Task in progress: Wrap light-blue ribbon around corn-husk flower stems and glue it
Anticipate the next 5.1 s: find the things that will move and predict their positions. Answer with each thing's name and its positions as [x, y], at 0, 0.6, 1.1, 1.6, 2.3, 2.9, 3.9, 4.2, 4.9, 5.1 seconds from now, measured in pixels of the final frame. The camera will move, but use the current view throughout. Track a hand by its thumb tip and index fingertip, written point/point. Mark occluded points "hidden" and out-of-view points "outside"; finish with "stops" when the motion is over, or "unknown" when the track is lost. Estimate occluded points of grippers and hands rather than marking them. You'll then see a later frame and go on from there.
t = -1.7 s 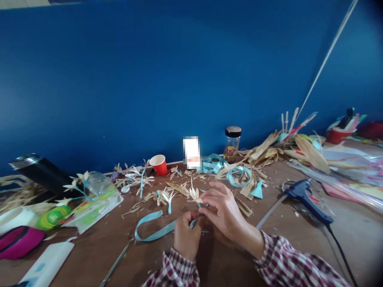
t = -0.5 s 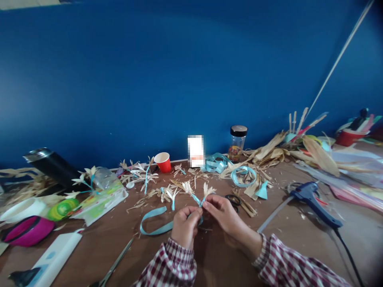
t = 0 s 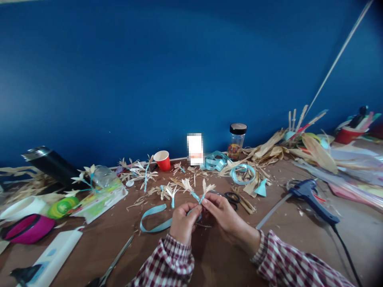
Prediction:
left hand: [202, 203]/[199, 209] [204, 206]/[203, 210] [203, 206]/[202, 211] [203, 206]/[202, 210] [203, 206]/[199, 207] [198, 205]/[197, 210] [198, 205]/[205, 200] [198, 206]/[202, 208] [198, 207]/[198, 208] [199, 208]/[198, 209]

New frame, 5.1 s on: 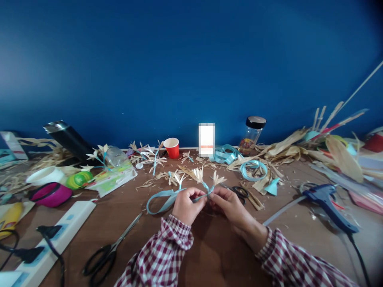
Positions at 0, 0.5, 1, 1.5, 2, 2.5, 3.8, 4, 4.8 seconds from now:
left hand: [207, 196]/[206, 197] [208, 197]/[206, 196] [210, 195]/[206, 201] [210, 199]/[210, 202] [210, 202]/[208, 204] [215, 202]/[210, 203] [214, 203]/[211, 207] [214, 201]/[209, 204] [213, 200]/[208, 205]
right hand: [209, 194]/[210, 198] [211, 192]/[211, 197] [210, 194]/[210, 197] [209, 196]/[208, 197] [210, 195]/[210, 201] [210, 194]/[214, 197] [215, 200]/[211, 200] stops

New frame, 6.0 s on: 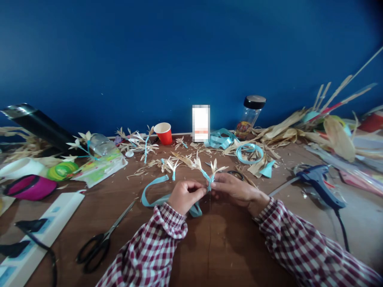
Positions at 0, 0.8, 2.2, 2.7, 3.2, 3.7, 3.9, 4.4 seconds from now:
left hand: [208, 189]/[208, 192] [212, 192]/[205, 191] [211, 195]/[205, 197] [209, 193]/[206, 195] [209, 189]/[203, 193] [213, 196]/[205, 198] [213, 196]/[205, 198] [211, 192]/[206, 196]

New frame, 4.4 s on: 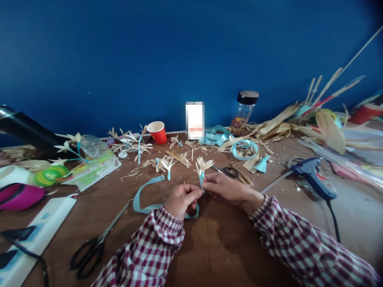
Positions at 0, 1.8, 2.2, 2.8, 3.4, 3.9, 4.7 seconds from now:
two-blossom corn-husk flower stem: [201, 183] [201, 191] [203, 185] [200, 182] [197, 180] [199, 183] [197, 178]
long light-blue ribbon strip: [151, 209] [147, 217] [148, 214] [149, 213] [149, 210] stops
left hand: [206, 190]/[201, 194] [204, 203]/[201, 207] unknown
right hand: [201, 186]/[206, 191] [201, 199]/[206, 203] [201, 191]/[207, 195] [199, 184]/[203, 189] [200, 184]/[193, 187] [200, 187]/[203, 192] [201, 181]/[199, 191]

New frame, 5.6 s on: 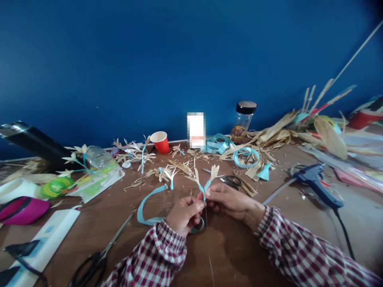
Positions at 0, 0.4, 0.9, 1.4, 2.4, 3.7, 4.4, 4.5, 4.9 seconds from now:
long light-blue ribbon strip: [154, 221] [155, 220] [155, 223] [154, 222] [152, 225] [144, 231] [148, 213] [146, 217] [133, 224]
left hand: [207, 201]/[200, 209] [206, 202]/[201, 209] [208, 203]/[205, 208] [205, 197]/[201, 204] [204, 200]/[202, 208] [188, 213]/[186, 215] [118, 214]/[114, 212] [117, 218]/[116, 203] [201, 217]/[206, 208]
right hand: [205, 194]/[201, 200] [205, 194]/[207, 200] [201, 194]/[209, 198] [203, 192]/[203, 200] [199, 196]/[203, 203] [203, 202]/[206, 207] [208, 198]/[211, 203] stops

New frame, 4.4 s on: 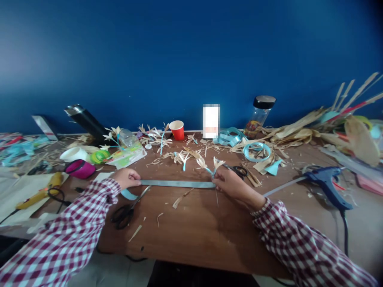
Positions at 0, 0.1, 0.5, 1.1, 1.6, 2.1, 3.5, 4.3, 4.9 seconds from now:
long light-blue ribbon strip: [165, 183] [163, 185] [156, 184] [151, 181] [150, 177] [152, 176] [172, 177] stops
blue hot glue gun: [326, 182] [326, 182] [326, 182] [326, 182] [326, 182] [326, 182] [326, 182] [293, 185] [262, 188]
left hand: [142, 182]/[139, 180] [141, 184]/[141, 174] [206, 194]/[211, 189] [211, 207]/[209, 188] [214, 212]/[212, 189] [215, 215]/[214, 191] [212, 211]/[217, 191] stops
right hand: [214, 181]/[216, 185] [213, 181]/[215, 185] [213, 181]/[215, 186] [212, 181]/[214, 185] [215, 182]/[216, 183] [215, 183]/[215, 180] outside unknown

